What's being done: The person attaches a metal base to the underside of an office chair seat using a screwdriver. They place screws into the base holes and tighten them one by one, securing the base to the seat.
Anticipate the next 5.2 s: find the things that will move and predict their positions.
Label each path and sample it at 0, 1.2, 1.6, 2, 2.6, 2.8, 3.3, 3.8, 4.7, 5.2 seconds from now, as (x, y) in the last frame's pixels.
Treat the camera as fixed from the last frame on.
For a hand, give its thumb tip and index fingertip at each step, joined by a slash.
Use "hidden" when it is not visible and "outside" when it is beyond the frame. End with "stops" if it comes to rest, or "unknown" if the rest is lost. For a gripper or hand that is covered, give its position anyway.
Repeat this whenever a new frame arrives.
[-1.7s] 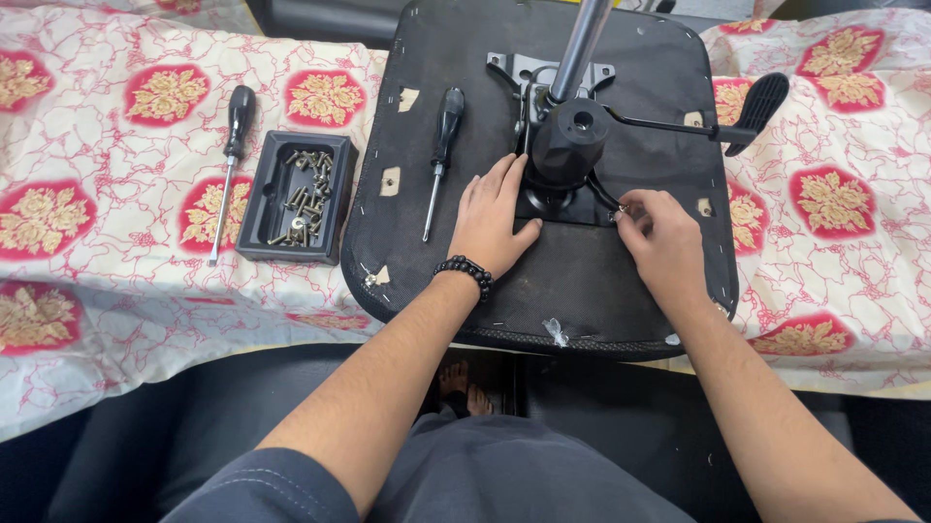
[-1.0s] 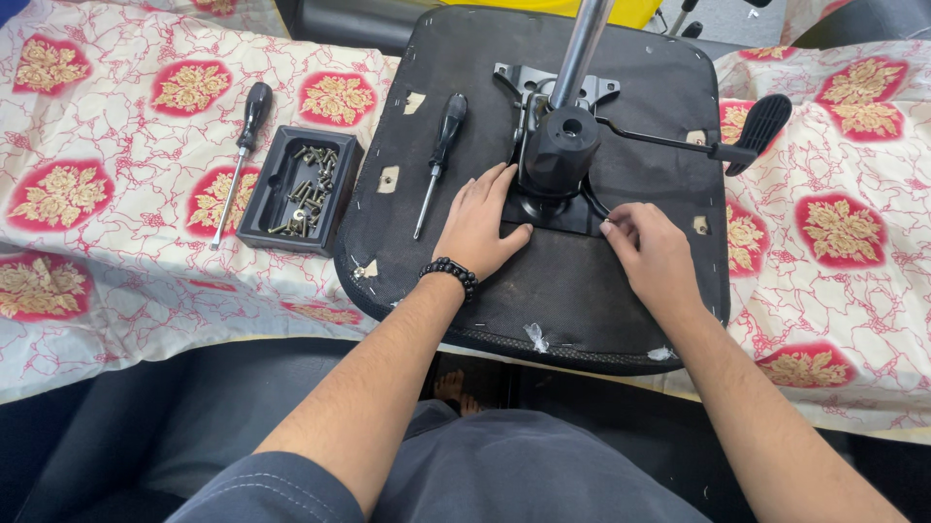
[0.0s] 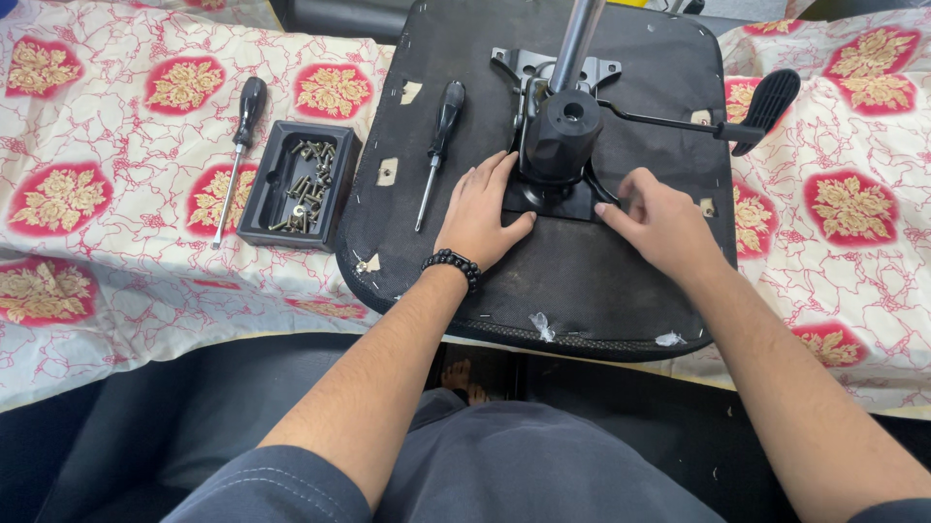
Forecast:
black-handled Phillips screwdriver: (441, 142) (442, 137) (461, 132) (621, 195) (753, 148) (736, 143) (679, 131) (688, 130) stops
left hand: (529, 216)/(510, 150) (447, 167)/(417, 151) (467, 163)/(458, 189) (592, 232)/(572, 232) (618, 216)/(608, 207) (613, 212)/(609, 207) (616, 216)/(606, 205) (618, 213)/(615, 203) (620, 214)/(620, 201) (621, 217)/(624, 202)
right hand: (600, 215)/(622, 204) (638, 197)/(636, 203) (616, 198)/(600, 209) (610, 199)/(592, 202) (727, 145)/(731, 141) (703, 145)/(705, 142) (643, 156)/(660, 141) (668, 156)/(667, 136) (675, 108)/(686, 100) (688, 91)/(713, 75)

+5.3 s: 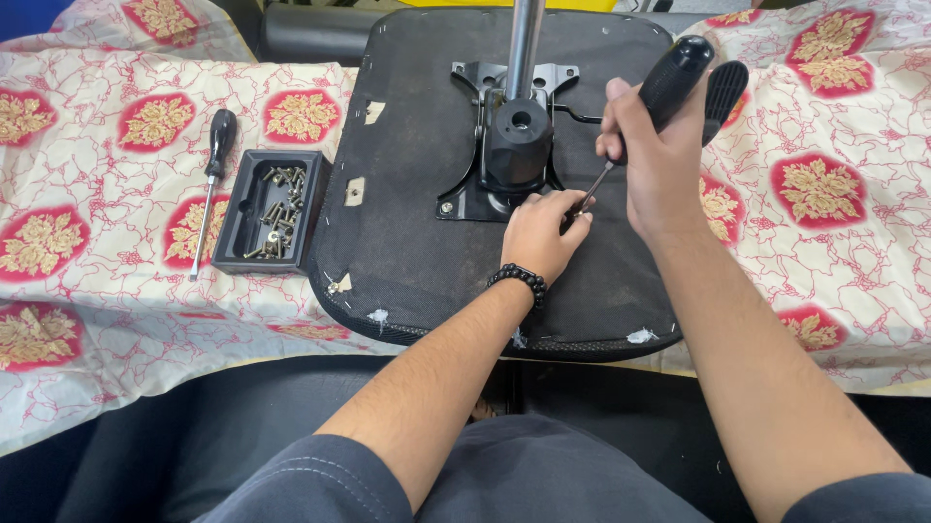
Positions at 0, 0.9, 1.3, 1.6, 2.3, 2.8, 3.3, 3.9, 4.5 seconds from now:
black-handled Phillips screwdriver: (640, 123) (634, 129) (628, 140) (619, 137) (635, 141) (629, 137) (636, 143) (642, 117) (631, 108)
left hand: (588, 218)/(586, 205) (592, 219)/(587, 196) (603, 211)/(588, 204) (599, 205)/(594, 197) (609, 197)/(591, 194) (610, 192)/(591, 185) (618, 193)/(614, 161) (612, 65)/(642, 74) (641, 100)/(629, 76)
right hand: (623, 83)/(645, 72) (668, 60)/(681, 39) (670, 78)/(657, 81) (690, 77)/(644, 75) (707, 77)/(666, 61) (681, 90)/(658, 74) (690, 78)/(675, 74) (651, 109)/(676, 72) (671, 98)/(642, 58)

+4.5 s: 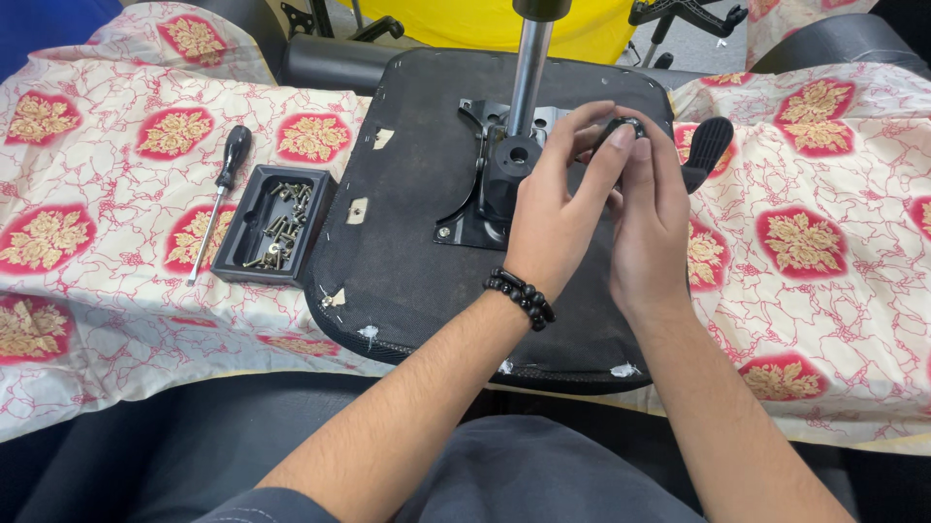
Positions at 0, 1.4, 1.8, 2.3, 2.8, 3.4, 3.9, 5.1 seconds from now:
black-handled Phillips screwdriver: (611, 150) (605, 172) (609, 181) (605, 178) (610, 174) (607, 174) (598, 168) (601, 176)
left hand: (619, 143)/(611, 122) (624, 134)/(620, 108) (637, 131)/(638, 99) (632, 127)/(643, 109) (626, 121)/(637, 100) (634, 144)/(637, 133) (626, 149)/(621, 119) (629, 140)/(629, 109)
right hand: (646, 143)/(623, 107) (589, 206)/(597, 175) (588, 211)/(595, 169) (581, 210)/(584, 173) (588, 199)/(589, 172) (576, 213)/(597, 159) (577, 201)/(594, 175) (580, 199)/(601, 166)

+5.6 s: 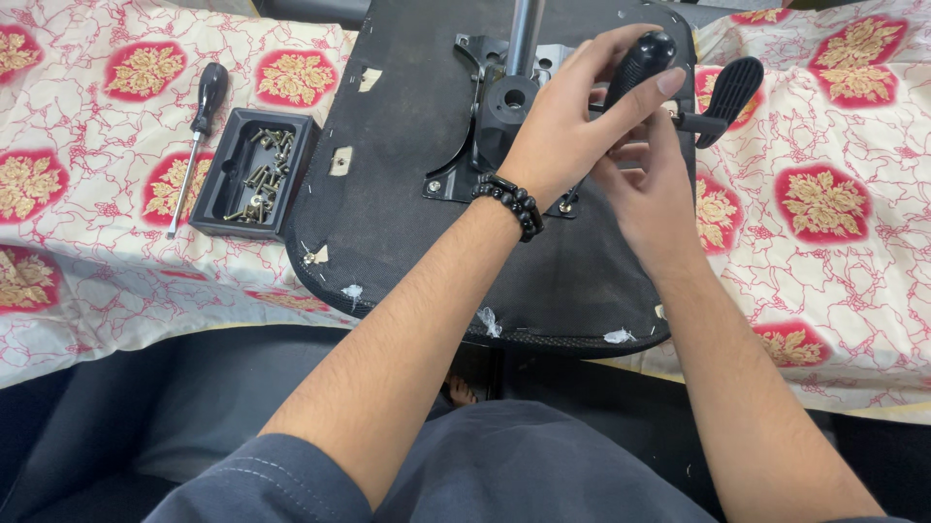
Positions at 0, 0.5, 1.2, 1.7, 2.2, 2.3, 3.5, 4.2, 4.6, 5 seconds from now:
black-handled Phillips screwdriver: (617, 113) (624, 120) (617, 121) (631, 132) (640, 126) (634, 135) (692, 131) (629, 186) (593, 163) (460, 147)
left hand: (661, 90)/(651, 39) (659, 79)/(664, 30) (677, 99)/(662, 54) (680, 64)/(682, 95) (691, 52)/(679, 106) (706, 53)/(685, 95) (550, 122)/(491, 62) (550, 138)/(496, 95) (555, 142)/(512, 99) (422, 136)/(437, 124)
right hand: (591, 151)/(619, 105) (601, 155)/(617, 117) (599, 172)/(611, 117) (594, 177)/(606, 150) (594, 166)/(607, 147) (597, 164)/(607, 146) (667, 138)/(678, 127) (613, 180)/(615, 184) (573, 154)/(572, 154) (445, 136)/(437, 139)

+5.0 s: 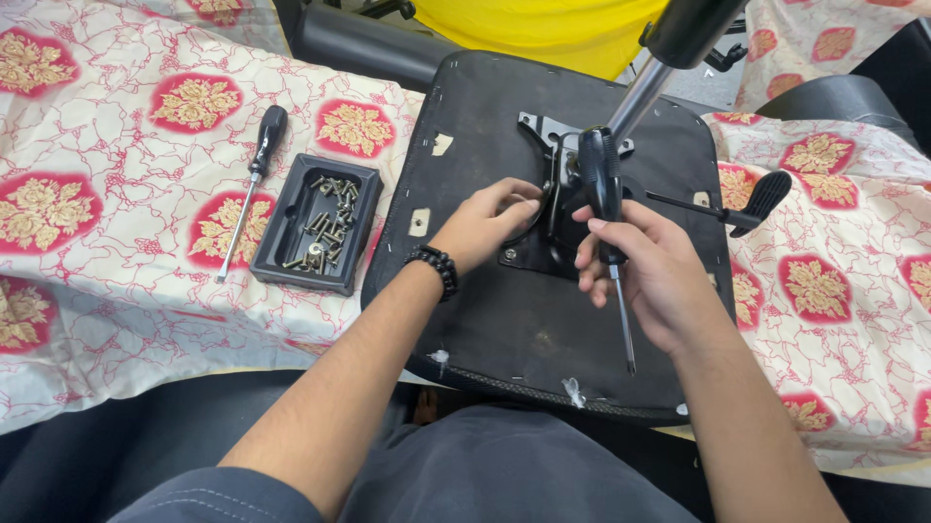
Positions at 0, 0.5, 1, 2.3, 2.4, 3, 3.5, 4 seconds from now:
black-handled Phillips screwdriver: (610, 232) (526, 230) (521, 205) (520, 202) (519, 201) (519, 201) (518, 201) (535, 183)
left hand: (533, 205)/(536, 191) (322, 190)/(317, 182) (337, 197)/(324, 189) (332, 199)/(335, 189) (334, 198)/(332, 185) (328, 190)/(322, 184) (335, 191)/(340, 183) (370, 148)/(373, 132)
right hand: (599, 222)/(580, 220) (512, 212)/(504, 214) (506, 190)/(498, 195) (505, 185)/(504, 194) (505, 185)/(503, 193) (504, 183)/(502, 193) (502, 184)/(501, 193) (522, 162)/(516, 175)

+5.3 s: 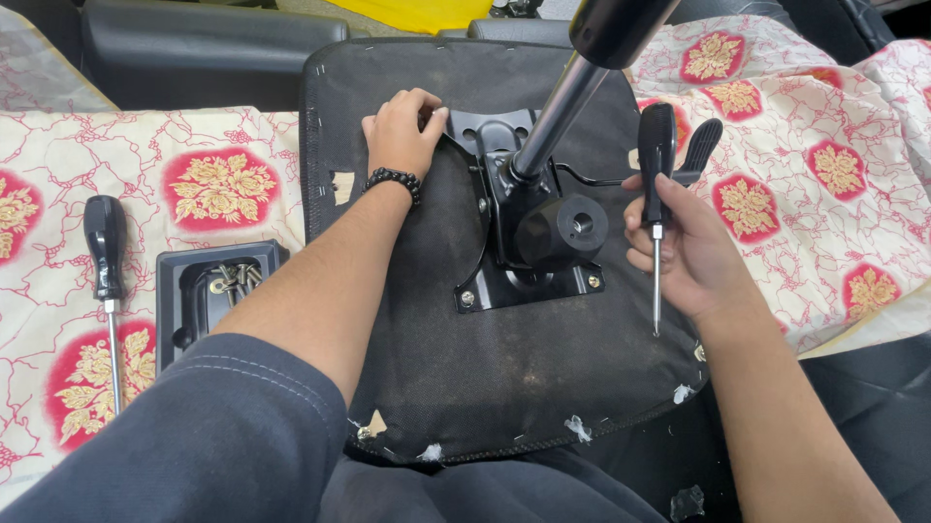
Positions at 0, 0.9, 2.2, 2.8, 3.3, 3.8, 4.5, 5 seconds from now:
black-handled Phillips screwdriver: (655, 206) (624, 236) (625, 237) (625, 235) (625, 220) (634, 135) (610, 197) (612, 203)
left hand: (438, 115)/(436, 111) (439, 110)/(442, 109) (424, 104)/(422, 84) (433, 109)/(440, 105) (436, 113)/(443, 110) stops
right hand: (665, 183)/(632, 192) (624, 221)/(611, 222) (623, 223)/(611, 225) (622, 223)/(611, 227) (627, 205)/(617, 203) (607, 111)/(627, 118) (610, 181)/(602, 198) (611, 185)/(602, 202)

